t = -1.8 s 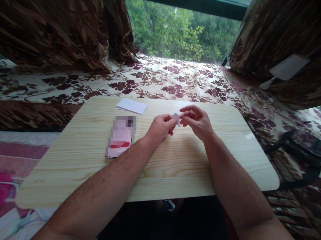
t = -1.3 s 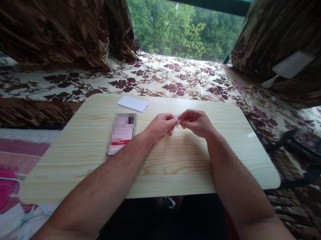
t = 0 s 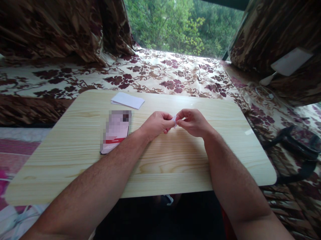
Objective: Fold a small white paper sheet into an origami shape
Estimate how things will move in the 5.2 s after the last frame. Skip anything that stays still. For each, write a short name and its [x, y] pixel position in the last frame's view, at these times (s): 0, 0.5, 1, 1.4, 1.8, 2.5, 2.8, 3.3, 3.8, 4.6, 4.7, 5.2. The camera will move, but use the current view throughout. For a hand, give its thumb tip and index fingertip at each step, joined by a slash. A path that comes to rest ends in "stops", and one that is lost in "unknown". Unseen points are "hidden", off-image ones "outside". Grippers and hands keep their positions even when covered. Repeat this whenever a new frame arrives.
small folded white paper: [175, 120] [175, 120] [175, 120] [174, 120] [174, 120] [171, 111] [171, 110] [172, 111] stops
left hand: [178, 125]/[174, 125] [178, 125]/[175, 126] [178, 124]/[175, 126] [178, 124]/[174, 126] [177, 125]/[174, 126] [173, 117]/[170, 117] [174, 117]/[171, 117] [176, 118]/[173, 118] [177, 115]/[173, 118] stops
right hand: [178, 122]/[175, 122] [178, 122]/[175, 123] [178, 122]/[175, 122] [178, 121]/[175, 122] [178, 122]/[175, 122] [175, 116]/[177, 118] [174, 116]/[176, 117] [174, 117]/[177, 119] [176, 116]/[179, 118] [176, 113]/[179, 116] stops

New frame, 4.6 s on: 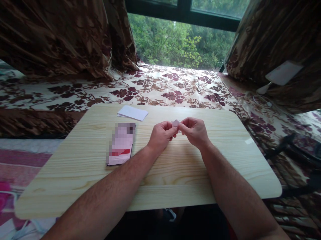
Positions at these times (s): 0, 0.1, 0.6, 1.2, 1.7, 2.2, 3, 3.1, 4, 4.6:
left hand: [180, 128]/[176, 131] [180, 128]/[176, 131] [180, 129]/[176, 132] [177, 125]/[177, 128] [180, 128]/[176, 131] [180, 127]/[177, 131] [181, 128]/[176, 131] [182, 128]/[177, 131] [178, 126]/[174, 123] [178, 128]/[174, 120]

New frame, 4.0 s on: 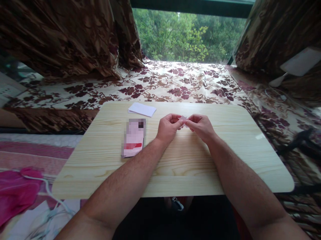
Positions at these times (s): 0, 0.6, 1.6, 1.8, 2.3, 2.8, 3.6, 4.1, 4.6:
left hand: [186, 120]/[182, 118] [186, 123]/[183, 115] [184, 120]/[181, 126] [183, 120]/[181, 125] [185, 120]/[183, 122] [186, 121]/[183, 125] [181, 118]/[181, 121] [180, 116]/[179, 123] [182, 118]/[178, 122]

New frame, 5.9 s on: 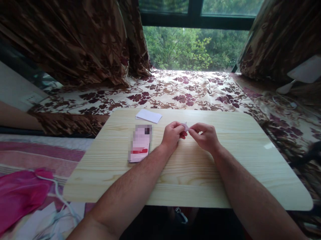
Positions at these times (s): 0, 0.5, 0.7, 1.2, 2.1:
small folded white paper: [185, 127] [185, 127] [187, 129] [188, 130] [191, 130]
left hand: [185, 129]/[183, 128] [185, 130]/[184, 128] [187, 131]/[186, 127] [189, 133]/[189, 127] [193, 131]/[188, 128]
right hand: [190, 130]/[190, 134] [190, 128]/[190, 132] [191, 127]/[190, 131] [192, 126]/[192, 131] [194, 125]/[193, 128]

